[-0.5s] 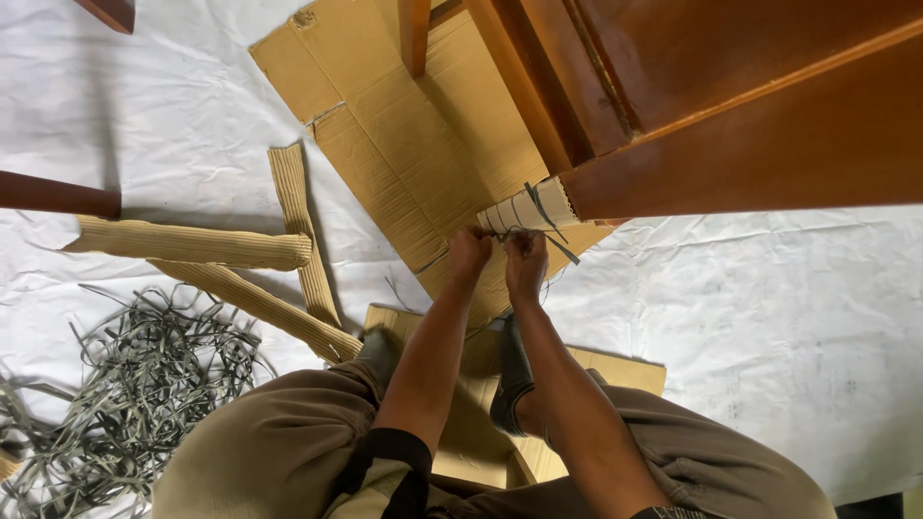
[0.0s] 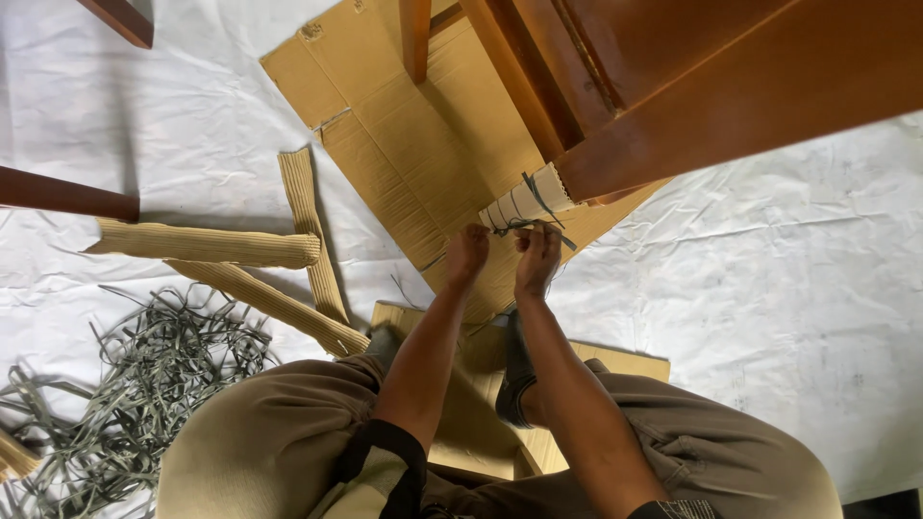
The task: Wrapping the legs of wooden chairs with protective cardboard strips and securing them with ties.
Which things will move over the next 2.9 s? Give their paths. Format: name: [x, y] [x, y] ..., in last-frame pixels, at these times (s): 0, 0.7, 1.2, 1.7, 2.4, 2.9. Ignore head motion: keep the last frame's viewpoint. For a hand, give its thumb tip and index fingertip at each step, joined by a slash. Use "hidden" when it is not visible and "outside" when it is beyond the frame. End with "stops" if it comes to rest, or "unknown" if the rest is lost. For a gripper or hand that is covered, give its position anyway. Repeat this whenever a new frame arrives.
dark green tie strip: [515, 225] [603, 362] stops
left hand: [485, 239]/[488, 233] [496, 172]/[501, 164] [484, 78]/[503, 59] [525, 95]/[518, 67] [559, 94]/[504, 87] [583, 100]/[521, 108]
right hand: [538, 226]/[535, 227] [661, 215]/[644, 214] [819, 266]/[800, 204] [739, 285]/[706, 233] [662, 252]/[701, 189] [670, 265]/[715, 195]

